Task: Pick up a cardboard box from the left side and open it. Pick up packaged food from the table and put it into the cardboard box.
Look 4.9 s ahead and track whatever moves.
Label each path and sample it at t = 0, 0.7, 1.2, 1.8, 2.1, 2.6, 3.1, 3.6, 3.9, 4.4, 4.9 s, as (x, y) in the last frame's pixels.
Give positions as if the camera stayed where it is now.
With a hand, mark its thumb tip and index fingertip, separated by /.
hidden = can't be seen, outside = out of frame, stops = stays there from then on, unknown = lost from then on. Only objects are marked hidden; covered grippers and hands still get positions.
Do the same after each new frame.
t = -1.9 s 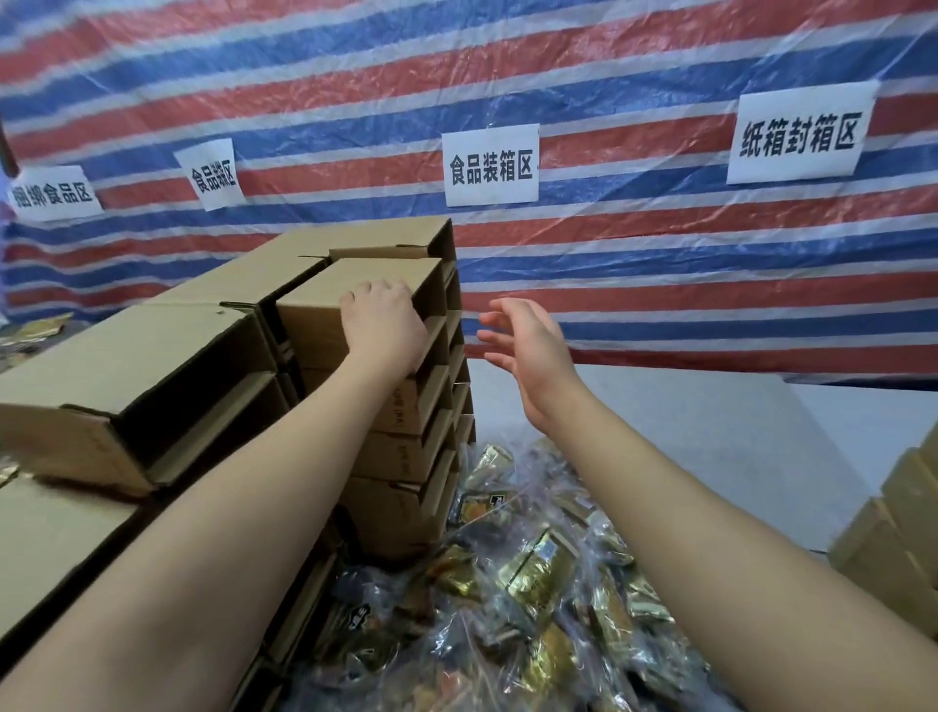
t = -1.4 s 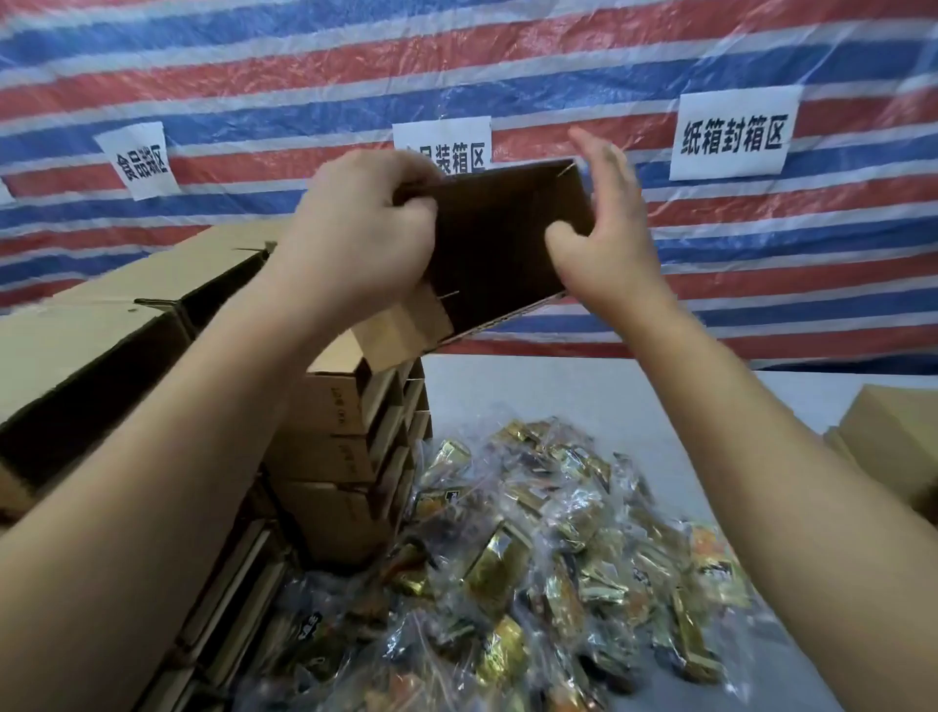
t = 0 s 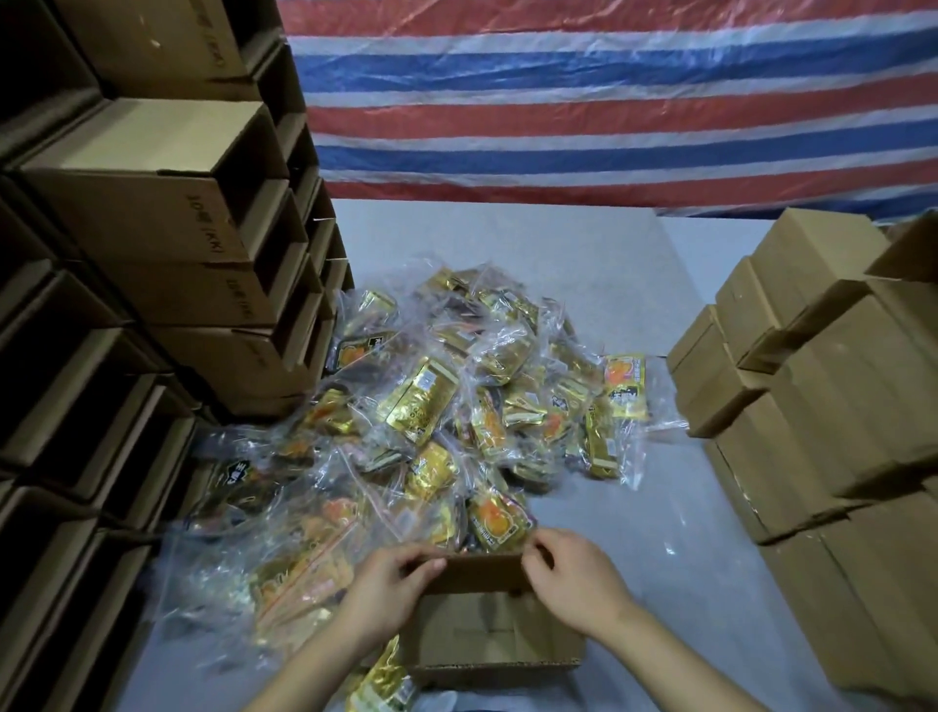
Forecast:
small open cardboard box: (488, 617) (494, 582) (494, 582) (494, 582) (494, 582) (494, 582) (494, 611) (491, 607) (492, 604) (498, 597) (498, 597)
clear bag of gold and black snack packets: (418, 399) (418, 399) (431, 387) (510, 322) (533, 334) (579, 450) (461, 601) (461, 613) (460, 616) (486, 612) (486, 612)
clear bag of gold snack packets: hidden hidden hidden hidden (414, 392) (414, 392) (414, 392) (414, 392) (414, 392) (414, 392) (431, 373)
left hand: (442, 564)/(452, 557) (435, 398)/(417, 375) (426, 428)/(416, 362) (539, 330)/(495, 273) (572, 350)/(534, 261) (533, 424)/(518, 358) (437, 553)/(447, 562) (432, 544)/(446, 556) (436, 544)/(446, 566) (440, 409)/(427, 388) (436, 407)/(409, 363)
right hand: (524, 547)/(531, 565) (508, 488)/(502, 511) (530, 452)/(527, 479) (538, 269)/(472, 276) (567, 295)/(492, 307) (570, 390)/(553, 376) (456, 621)/(444, 599) (472, 641)/(467, 605) (452, 614)/(461, 618) (506, 546)/(496, 562) (538, 472)/(525, 484)

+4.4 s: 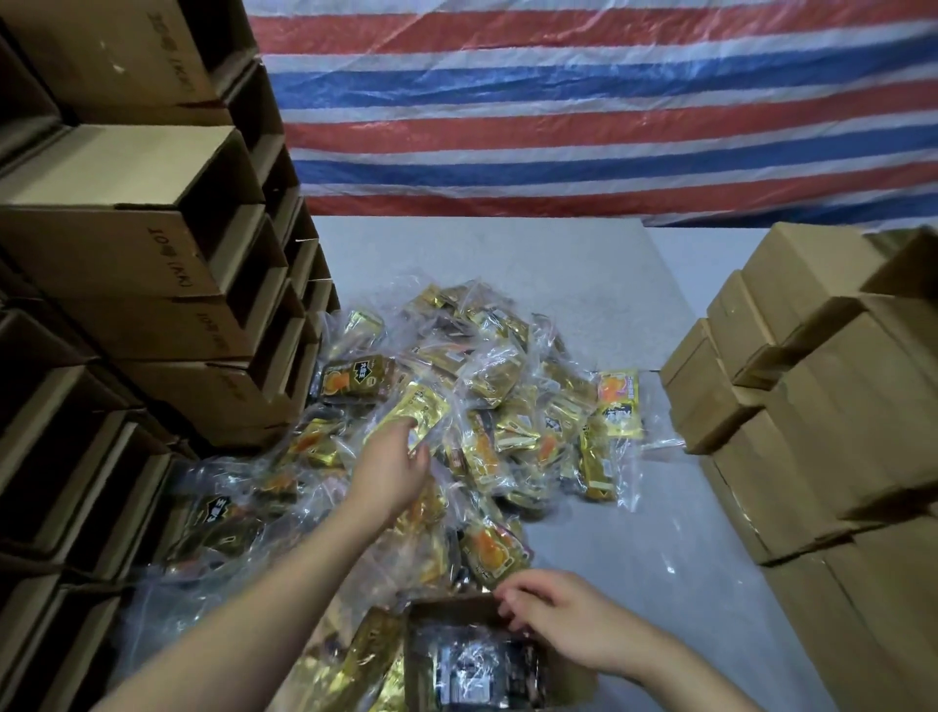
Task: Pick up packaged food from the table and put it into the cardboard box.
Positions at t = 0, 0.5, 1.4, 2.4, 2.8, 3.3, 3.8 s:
clear bag of gold snack packets: (415, 411) (419, 399) (540, 413) (456, 664) (482, 652) (471, 662) (495, 660)
left hand: (428, 440)/(415, 416) (425, 434)/(397, 388) (504, 419)/(480, 339) (429, 604)/(445, 594) (431, 603)/(449, 593) (430, 602)/(447, 598) (443, 600)/(459, 592)
right hand: (500, 589)/(491, 608) (532, 505)/(519, 518) (525, 376)/(495, 366) (471, 699)/(462, 635) (443, 691)/(455, 679) (470, 659)/(485, 654) (533, 596)/(524, 589)

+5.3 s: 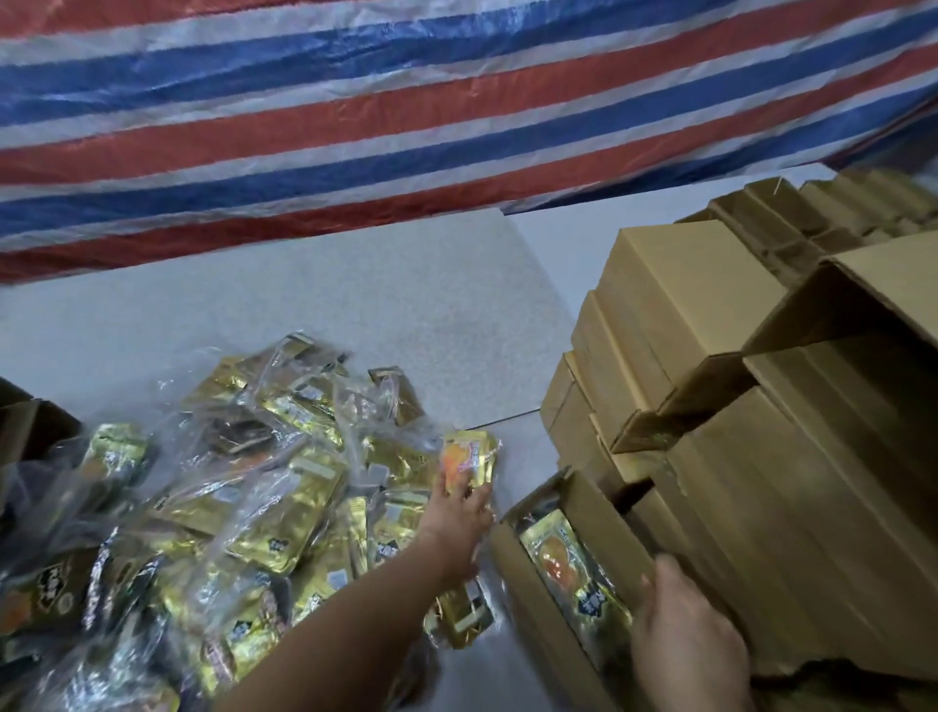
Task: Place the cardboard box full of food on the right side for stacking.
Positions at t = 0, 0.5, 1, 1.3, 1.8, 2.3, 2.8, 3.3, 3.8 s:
small open cardboard box: (575, 587) (516, 458) (529, 423) (532, 406) (515, 410) (494, 424) (494, 456) stops
clear bag of gold snack packets: (569, 575) (516, 461) (518, 421) (524, 394) (506, 399) (485, 395) (482, 456) stops
clear bag of orange-printed snack packets: (467, 464) (422, 467) (402, 474) (414, 483) (452, 504) stops
left hand: (486, 563)/(493, 498) (434, 543)/(427, 488) (420, 543)/(404, 488) (421, 559)/(408, 502) (406, 575)/(408, 515) (253, 642)/(244, 569) outside unknown
right hand: (637, 568)/(648, 579) (573, 473)/(570, 456) (475, 460)/(520, 422) (504, 439)/(516, 408) (497, 444)/(511, 411) (459, 433)/(480, 407) (280, 636)/(287, 612) outside unknown

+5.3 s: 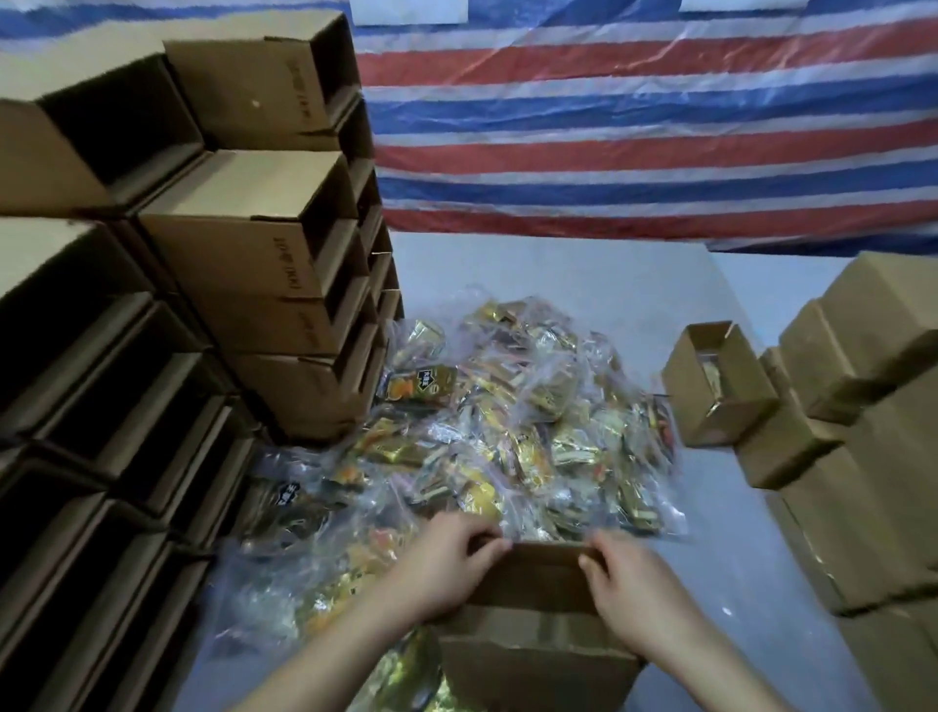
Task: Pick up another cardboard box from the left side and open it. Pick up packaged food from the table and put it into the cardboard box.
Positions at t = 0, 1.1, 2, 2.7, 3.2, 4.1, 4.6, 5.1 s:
small open cardboard box: (535, 624) (537, 658) (538, 649) (538, 649) (538, 649) (538, 649) (527, 674) (529, 658)
clear bag of gold and orange snack packets: hidden (443, 449) (473, 364) (504, 385) (528, 403) (554, 413) (557, 584) (502, 661)
left hand: (510, 538)/(505, 546) (448, 471)/(423, 421) (434, 302)/(460, 338) (476, 341)/(504, 344) (470, 361)/(509, 379) (552, 373)/(561, 385) (490, 617)/(496, 599) (485, 587)/(487, 581)
right hand: (576, 550)/(575, 553) (564, 605)/(567, 596) (490, 432)/(519, 359) (494, 454)/(515, 382) (539, 359)/(535, 403) (511, 453)/(542, 366) (542, 624)/(525, 529) (528, 687)/(498, 628)

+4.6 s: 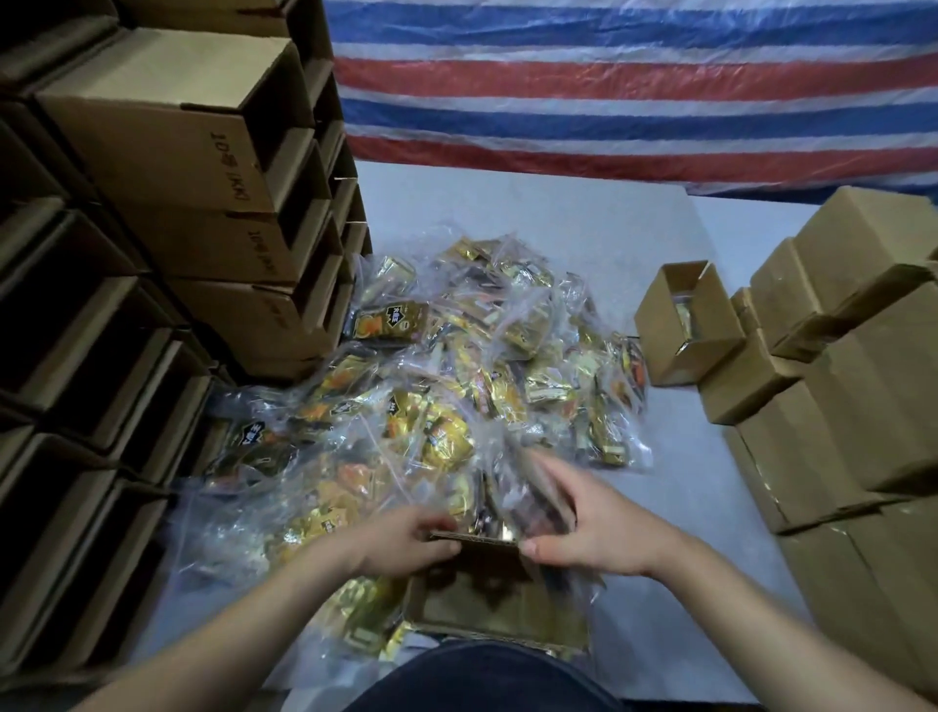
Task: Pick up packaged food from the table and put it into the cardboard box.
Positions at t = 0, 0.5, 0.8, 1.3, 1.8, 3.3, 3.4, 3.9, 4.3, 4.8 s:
small open cardboard box: (495, 592) (497, 577) (502, 577) (508, 572) (516, 574) (528, 542) stops
clear bag of gold and orange snack packets: (528, 506) (471, 584) (474, 585) (467, 580) (507, 569) stops
clear bag of gold snack packets: (446, 439) (446, 439) (446, 439) (446, 439) (446, 439) (448, 427) (455, 432) (548, 335) (568, 356) (617, 442)
left hand: (460, 543)/(466, 527) (455, 517)/(458, 511) (455, 515)/(462, 515) (460, 520)/(463, 530) (466, 530)/(472, 536) (441, 395)/(437, 404) (446, 373)/(449, 387) (496, 237)/(505, 245) (602, 222)/(571, 255) (480, 385)/(482, 404)
right hand: (512, 545)/(497, 455) (496, 605)/(468, 554) (494, 616)/(471, 546) (449, 590)/(462, 588) (508, 499)/(515, 514) (516, 427)/(522, 457) (502, 412)/(502, 409) (517, 312)/(508, 306) (568, 304)/(494, 336) (605, 432)/(554, 453)

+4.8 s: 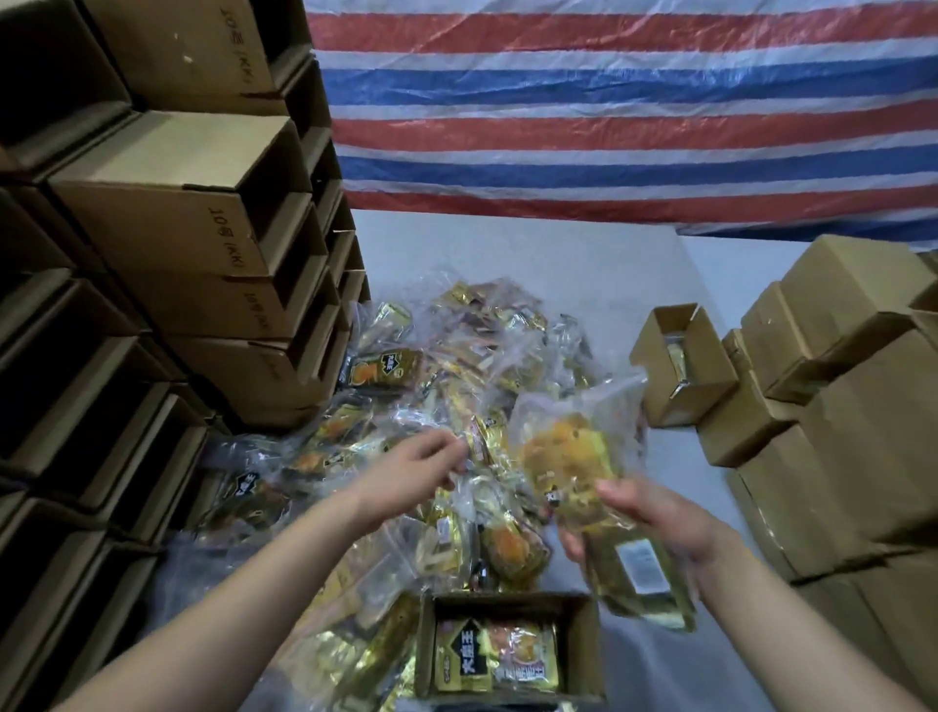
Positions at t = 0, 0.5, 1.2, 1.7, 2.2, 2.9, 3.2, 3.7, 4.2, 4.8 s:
small open cardboard box: (509, 647) (495, 647) (497, 655) (498, 655) (498, 654) (507, 661) (504, 661) (615, 614) (748, 528) (741, 455)
clear bag of gold snack packets: (601, 506) (475, 659) (492, 639) (482, 642) (482, 643) (502, 645) (502, 644) (590, 593) (712, 524) (723, 467)
left hand: (468, 441)/(472, 460) (450, 578)/(457, 592) (450, 571)/(455, 600) (449, 571)/(455, 595) (449, 573)/(456, 600) (449, 577)/(449, 579) (439, 615)/(443, 625) (508, 548)/(511, 574) (664, 453)/(663, 475) (639, 448)/(627, 455)
right hand: (587, 499)/(541, 514) (474, 690)/(465, 658) (453, 665)/(467, 679) (483, 626)/(487, 643) (461, 649)/(471, 676) (542, 577)/(540, 544) (559, 590)/(567, 590) (646, 536)/(660, 544) (782, 534)/(791, 550) (769, 501)/(760, 510)

